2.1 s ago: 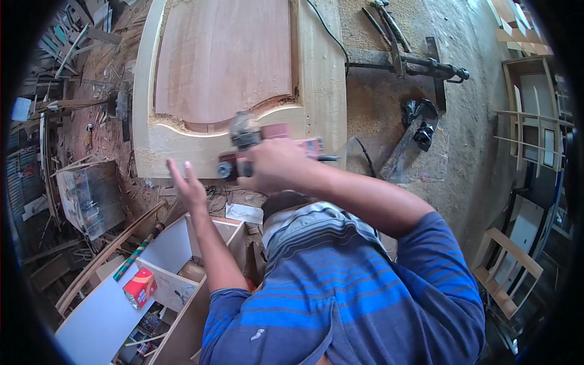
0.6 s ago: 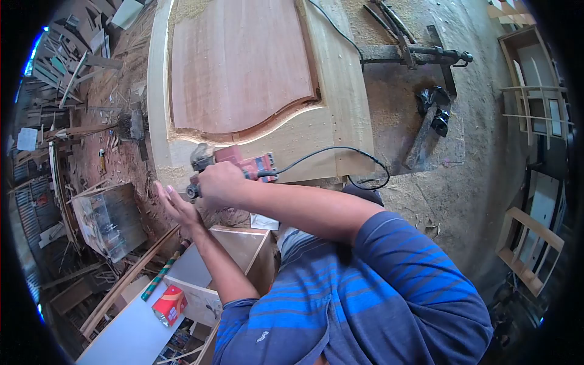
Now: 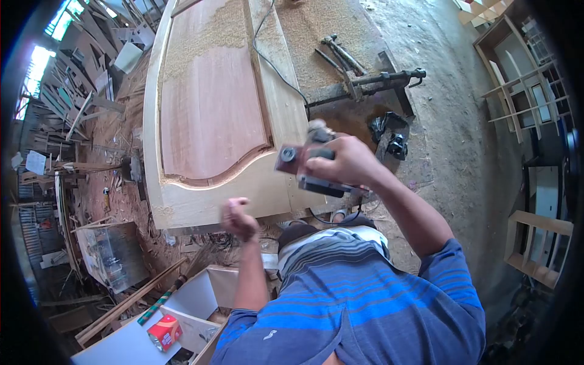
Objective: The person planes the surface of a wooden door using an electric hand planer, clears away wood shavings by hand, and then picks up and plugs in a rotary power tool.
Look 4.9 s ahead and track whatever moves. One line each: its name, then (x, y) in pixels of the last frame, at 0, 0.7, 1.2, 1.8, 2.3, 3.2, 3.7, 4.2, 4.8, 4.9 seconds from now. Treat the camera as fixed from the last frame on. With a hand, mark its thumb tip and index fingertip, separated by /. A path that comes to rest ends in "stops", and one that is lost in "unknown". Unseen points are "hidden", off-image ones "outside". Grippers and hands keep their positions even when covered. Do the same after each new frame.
red electric hand planer: (315, 166) (517, 120) (461, 180) (386, 239) (399, 245) (398, 233) (311, 237) (299, 198) (283, 135) (282, 126)
black planer power cord: (278, 73) (425, 165) (273, 143) (275, 145) (275, 145) (204, 206) (208, 203) (202, 202) (171, 186) (159, 194)
left hand: (231, 202)/(242, 201) (386, 142)/(384, 142) (170, 167)/(175, 168) (283, 208)/(276, 179) (312, 196)/(325, 173) (208, 200)/(201, 204) (206, 195)/(200, 182) (197, 189)/(193, 178) (154, 170)/(165, 169) (137, 172)/(149, 164)
right hand: (313, 166)/(322, 159) (549, 132)/(537, 132) (485, 182)/(477, 184) (412, 254)/(410, 248) (431, 256)/(421, 249) (423, 236)/(411, 236) (320, 241)/(321, 250) (305, 198)/(311, 206) (285, 122)/(294, 135) (282, 109)/(290, 122)

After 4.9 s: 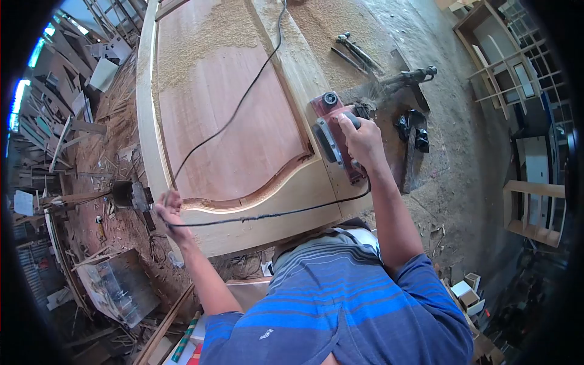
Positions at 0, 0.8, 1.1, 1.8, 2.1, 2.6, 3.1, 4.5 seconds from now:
red electric hand planer: (339, 134) (296, 48) (286, 25) (372, 148) (370, 202) (357, 194) (322, 187) (359, 173)
black planer power cord: (178, 224) (196, 187) (195, 187) (217, 189) (240, 210) (238, 234) (263, 256) (320, 193)
left hand: (154, 206)/(164, 193) (191, 164)/(178, 165) (191, 163)/(180, 163) (219, 172)/(203, 161) (252, 206)/(231, 188) (244, 238)/(218, 210) (292, 280)/(231, 230) (387, 224)/(324, 234)
right hand: (342, 117)/(344, 130) (293, 22)/(300, 39) outside/(284, 8) (386, 145)/(388, 162) (386, 203)/(387, 215) (370, 191)/(375, 195) (328, 181)/(324, 174) (344, 164)/(348, 161)

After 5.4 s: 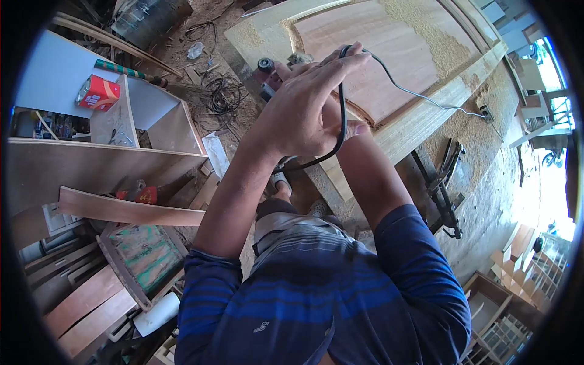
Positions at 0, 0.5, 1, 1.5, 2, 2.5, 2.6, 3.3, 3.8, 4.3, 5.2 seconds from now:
red electric hand planer: (278, 80) (366, 171) (335, 142) (306, 91) (391, 189) (472, 263) (483, 264) (400, 197) (345, 160) (285, 82) (239, 32)
black planer power cord: (342, 100) (277, 108) (270, 131) (246, 127) (269, 133) (390, 215) (395, 234) (456, 128) stops
left hand: (360, 127)/(364, 55) (297, 130)/(319, 91) (297, 155)/(316, 109) (333, 156)/(336, 93) (355, 170)/(358, 117) (410, 273)/(422, 255) (403, 298)/(415, 285) (313, 141)/(285, 123) (277, 104)/(285, 106) (257, 112)/(263, 112) (284, 108)/(278, 111)
right hand: (284, 96)/(284, 90) (369, 167)/(369, 164) (334, 133)/(330, 134) (286, 68)/(286, 76) (390, 184)/(383, 189) (489, 274)/(479, 273) (496, 278)/(487, 277) (404, 210)/(405, 209) (345, 175)/(355, 178) (281, 84)/(290, 84) (229, 20)/(243, 28)

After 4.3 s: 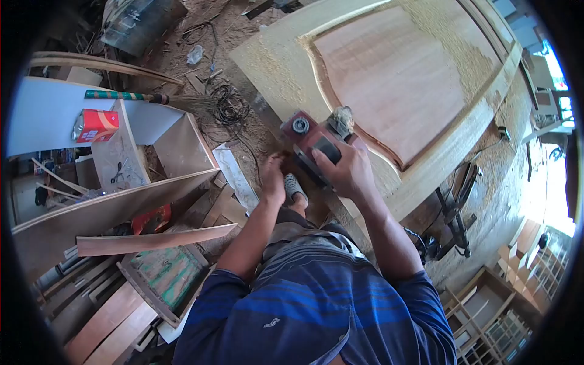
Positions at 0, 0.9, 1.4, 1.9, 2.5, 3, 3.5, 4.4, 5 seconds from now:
red electric hand planer: (319, 146) (252, 67) (247, 41) (364, 124) (340, 152) (294, 75) (271, 21) (323, 90) (393, 191)
left hand: (280, 156)/(285, 153) (311, 155)/(303, 153) (304, 153)/(288, 142) (282, 78)/(265, 54) (277, 60)/(255, 43) (252, 42)/(244, 44) (244, 47)/(248, 47) (263, 53)/(262, 39) (314, 131)/(309, 95)
right hand: (317, 153)/(323, 144) (238, 53)/(255, 59) (236, 31)/(255, 38) (376, 138)/(380, 140) (341, 155)/(352, 151) (291, 82)/(307, 87) (268, 18)/(285, 27) (309, 87)/(322, 106) (395, 192)/(395, 197)

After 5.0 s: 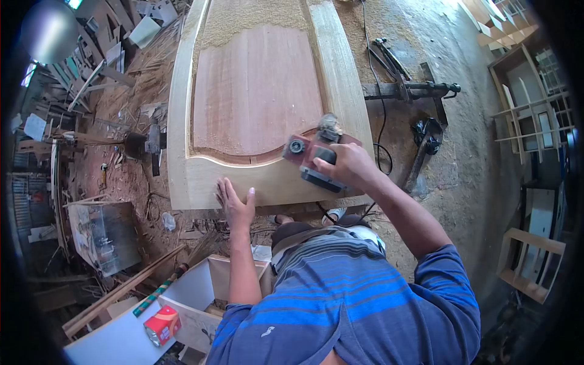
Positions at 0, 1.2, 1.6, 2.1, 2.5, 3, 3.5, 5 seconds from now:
red electric hand planer: (319, 162) (432, 200) (441, 224) (455, 175) (473, 165) (470, 162) (446, 144) (442, 147)
large wooden-handled mallet: (421, 155) (421, 155) (421, 155) (421, 155) (429, 145) (432, 135) (421, 135) (405, 136)
metal claw hammer: (391, 57) (391, 57) (391, 57) (391, 57) (391, 57) (391, 57) (391, 57) (402, 32)
left hand: (252, 191)/(224, 179) (353, 169)/(342, 136) (366, 181)/(355, 144) (396, 194)/(389, 156) (424, 176)/(412, 162) (421, 164)/(415, 156) (430, 172)/(422, 172) (397, 203)/(381, 200)
right hand: (316, 163)/(330, 160) (450, 203)/(444, 216) (460, 228)/(452, 241) (475, 177)/(471, 188) (486, 161)/(484, 170) (483, 157)/(483, 168) (457, 140)/(457, 150) (419, 53)/(416, 52)

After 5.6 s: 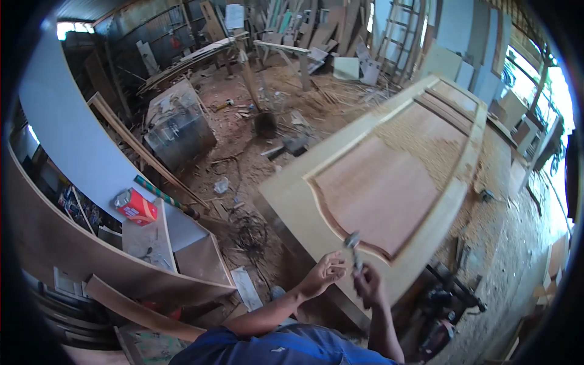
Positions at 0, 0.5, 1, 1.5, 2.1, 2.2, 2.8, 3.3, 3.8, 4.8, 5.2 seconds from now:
metal claw hammer: (356, 255) (225, 210) (187, 156) (195, 120) (189, 90) (188, 86) (189, 74) (202, 72) (209, 87) (219, 90) (217, 87)
yellow angle grinder: (224, 105) (224, 105) (224, 105) (224, 105) (224, 105) (224, 105) (224, 105) (224, 105) (224, 105) (221, 93) (218, 91)
left hand: (341, 272)/(339, 254) (216, 204)/(226, 202) (178, 154)/(183, 160) (194, 119)/(196, 123) (185, 92)/(186, 93) (182, 88)/(184, 89) (191, 73)/(192, 74) (203, 72)/(202, 74) (211, 88)/(211, 88) (221, 91)/(220, 93) (219, 89)/(219, 91)
right hand: (357, 272)/(357, 267) (233, 219)/(235, 219) (193, 154)/(193, 156) (196, 120)/(197, 120) (193, 88)/(195, 90) (192, 84)/(193, 86) (201, 70)/(201, 71) (212, 68)/(212, 70) (222, 88)/(223, 90) (233, 99)/(236, 100) (237, 101)/(238, 102)

